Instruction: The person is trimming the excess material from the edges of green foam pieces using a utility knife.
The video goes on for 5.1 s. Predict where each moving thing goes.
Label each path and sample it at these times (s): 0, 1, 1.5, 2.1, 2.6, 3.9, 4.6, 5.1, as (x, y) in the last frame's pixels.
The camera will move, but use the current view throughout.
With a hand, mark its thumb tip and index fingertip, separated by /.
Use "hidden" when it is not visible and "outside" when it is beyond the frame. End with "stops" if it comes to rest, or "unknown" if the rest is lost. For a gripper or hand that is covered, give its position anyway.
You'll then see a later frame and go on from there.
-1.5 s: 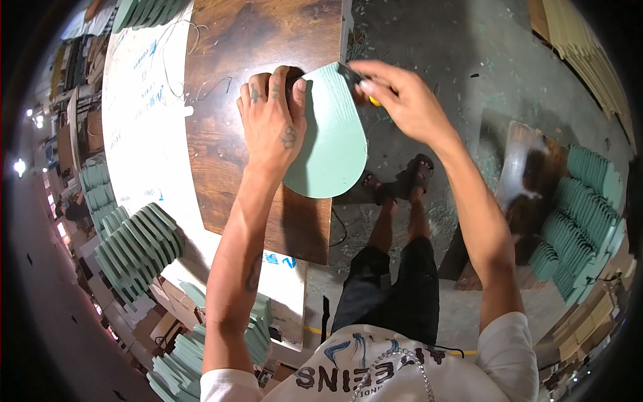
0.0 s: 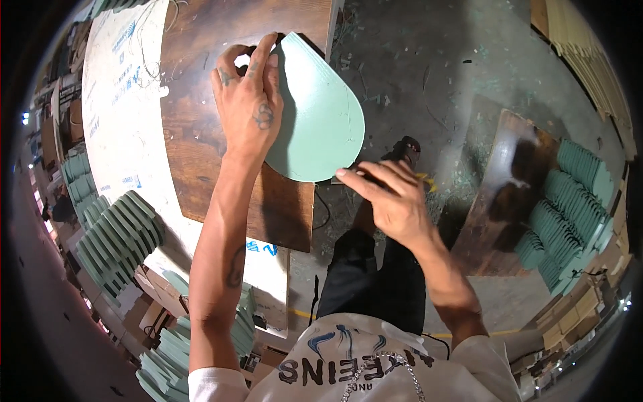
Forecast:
green arch-shaped foam piece: (309, 113) (304, 99) (301, 106) (300, 111) (299, 119) (230, 113) (251, 106) (264, 89)
yellow and black utility knife: (387, 181) (399, 111) (393, 125) (391, 150) (380, 184) (409, 258) (419, 254) (437, 280)
left hand: (274, 62)/(276, 38) (276, 74)/(267, 48) (274, 83)/(248, 69) (266, 97)/(250, 68) (257, 107)/(250, 76) (184, 137)/(180, 128) (229, 133)/(211, 116) (243, 114)/(226, 98)
right hand: (374, 181)/(340, 168) (384, 108)/(360, 76) (365, 114)/(354, 83) (367, 148)/(351, 121) (349, 189)/(324, 179) (401, 245)/(401, 238) (403, 261)/(422, 242) (423, 288)/(439, 262)

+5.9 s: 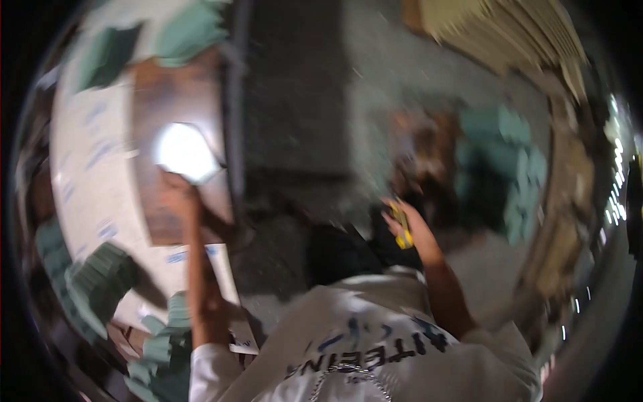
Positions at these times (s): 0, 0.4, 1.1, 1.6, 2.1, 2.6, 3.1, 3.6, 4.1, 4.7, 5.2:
green arch-shaped foam piece: (187, 153) (197, 147) (202, 137) (207, 136) (206, 132) (200, 132) (201, 133) (214, 126) (212, 134) (212, 132) (211, 138)
yellow and black utility knife: (400, 223) (395, 241) (376, 233) (400, 216) (404, 210) (402, 213) (403, 219) (385, 216) (304, 183) (258, 156) (274, 149)
left hand: (186, 161)/(176, 155) (180, 164)/(168, 157) (200, 157)/(181, 153) (200, 154)/(182, 150) (205, 148)/(191, 144) (195, 147)/(189, 145) (194, 150)/(177, 147) (203, 141)/(188, 141) (196, 132)/(176, 133) (197, 131)/(182, 132) (188, 135)/(172, 135)
right hand: (404, 215)/(397, 208) (395, 226)/(383, 232) (376, 218)/(368, 227) (406, 203)/(394, 209) (412, 201)/(400, 205) (408, 203)/(397, 209) (409, 208)/(395, 213) (383, 205)/(374, 207) (299, 179)/(300, 185) (264, 169)/(263, 146) (283, 165)/(273, 142)

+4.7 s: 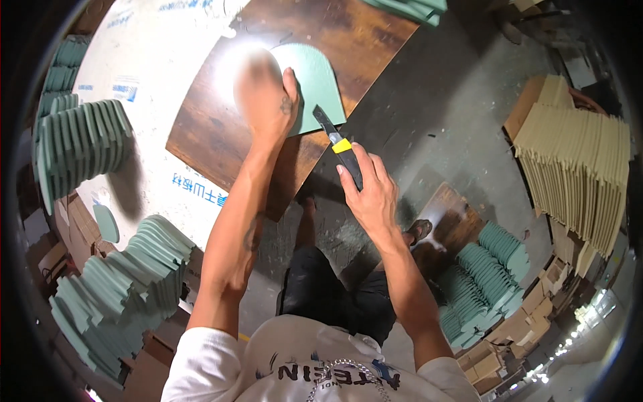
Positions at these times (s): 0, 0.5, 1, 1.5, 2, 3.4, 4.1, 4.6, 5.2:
green arch-shaped foam piece: (303, 88) (305, 95) (306, 97) (306, 99) (306, 99) (293, 92) (298, 85) (290, 83) (280, 79)
yellow and black utility knife: (345, 153) (364, 157) (371, 156) (372, 152) (365, 137) (356, 110) (362, 77) (360, 99) (354, 97)
left hand: (290, 75)/(271, 63) (282, 73)/(264, 58) (280, 73)/(262, 59) (276, 74)/(264, 59) (270, 78)/(264, 58) (284, 82)/(265, 60) (288, 70)/(286, 42) (270, 70)/(242, 59) (281, 49)/(269, 26)
right hand: (342, 171)/(357, 146) (360, 178)/(372, 151) (373, 176)/(379, 148) (375, 172)/(378, 144) (369, 158)/(369, 129) (359, 130)/(363, 104) (368, 98)/(363, 72) (365, 115)/(368, 92) (365, 108)/(362, 84)

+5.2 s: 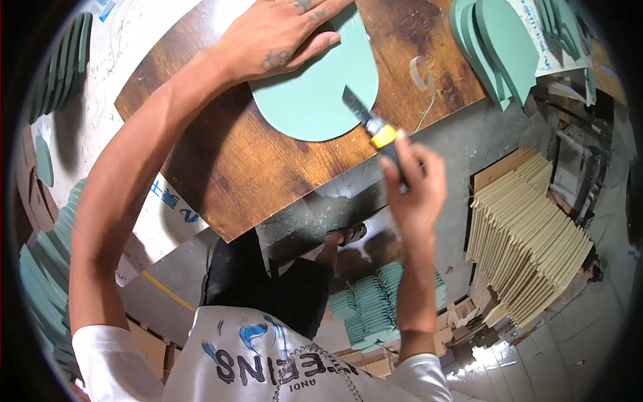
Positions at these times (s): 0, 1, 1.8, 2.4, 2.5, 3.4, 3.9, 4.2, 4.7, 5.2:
green arch-shaped foam piece: (313, 70) (338, 82) (355, 123) (358, 127) (355, 128) (340, 133) (344, 141) (342, 138) stops
yellow and black utility knife: (385, 139) (393, 2) (401, 184) (420, 148) (423, 143) (351, 229) (332, 231) (433, 175) (400, 211) (394, 190)
left hand: (341, 33)/outside (339, 28)/(327, 6) (371, 95)/(385, 64) (385, 83)/(401, 59) (386, 81)/(402, 58) (367, 81)/(377, 53) (375, 88)/(380, 65) (368, 82)/(376, 60) (364, 82)/(365, 64) (360, 79)/(360, 59)
right hand: (388, 157)/(404, 133) (402, 15)/outside (407, 179)/(413, 159) (435, 128)/(441, 109) (427, 142)/(433, 120) (338, 218)/(332, 213) (311, 229)/(305, 223) (430, 162)/(435, 148) (386, 197)/(368, 186) (382, 182)/(384, 161)

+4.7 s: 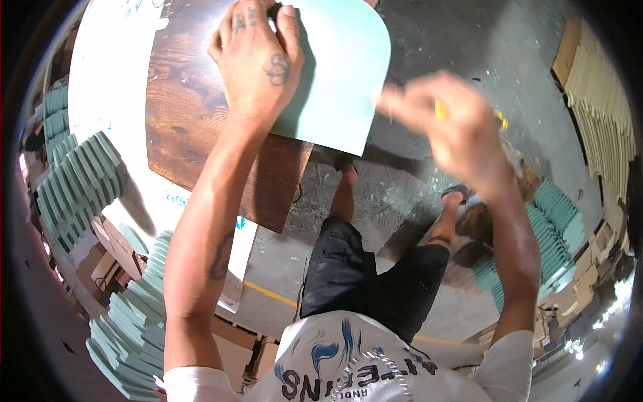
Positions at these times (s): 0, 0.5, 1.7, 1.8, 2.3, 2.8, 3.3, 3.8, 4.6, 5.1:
green arch-shaped foam piece: (327, 74) (321, 75) (310, 66) (314, 73) (302, 94) (299, 111) (300, 109) (308, 107) stops
yellow and black utility knife: (444, 110) (424, 90) (400, 76) (384, 138) (398, 55) (384, 79) (370, 187) (347, 195) (408, 56) (419, 104)
left hand: (284, 16)/(270, 4) (278, 16)/(262, 5) (273, 93)/(212, 79) (286, 66)/(222, 54) (298, 30)/(287, 4) (277, 54)/(238, 44) (274, 46)/(238, 43) (274, 45)/(243, 42) (260, 48)/(246, 43) (261, 48)/(247, 43)
right hand: (421, 104)/(373, 99) (403, 89)/(382, 63) (395, 55)/(388, 30) (387, 128)/(383, 99) (372, 55)/(332, 34) (369, 81)/(347, 52) (340, 192)/(321, 183) (323, 196)/(313, 182) (387, 59)/(326, 57) (392, 103)/(346, 84)

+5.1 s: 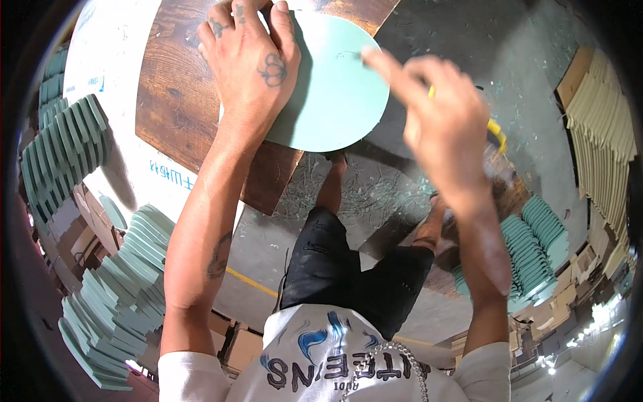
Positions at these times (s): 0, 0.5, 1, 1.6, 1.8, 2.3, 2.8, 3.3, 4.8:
green arch-shaped foam piece: (321, 82) (310, 87) (307, 93) (317, 87) (320, 87) (316, 86) (310, 87) (320, 87) (321, 86)
yellow and black utility knife: (436, 94) (370, 212) (394, 163) (401, 55) (404, 74) (385, 140) (327, 192) (414, 122) (354, 186)
left hand: (279, 14)/(265, 6) (289, 32)/(237, 2) (345, 51)/(350, 16) (331, 28)/(319, 11) (339, 19)/(327, 1) (335, 12)/(325, 4) (328, 6)/outside (322, 2)/outside (322, 21)/(309, 10)
right hand: (407, 90)/(365, 61) (349, 192)/(325, 170) (399, 148)/(401, 121) (388, 33)/(389, 11) (384, 61)/(378, 34) (361, 124)/(345, 106) (300, 189)/(272, 181) (405, 112)/(402, 80) (335, 129)/(361, 148)

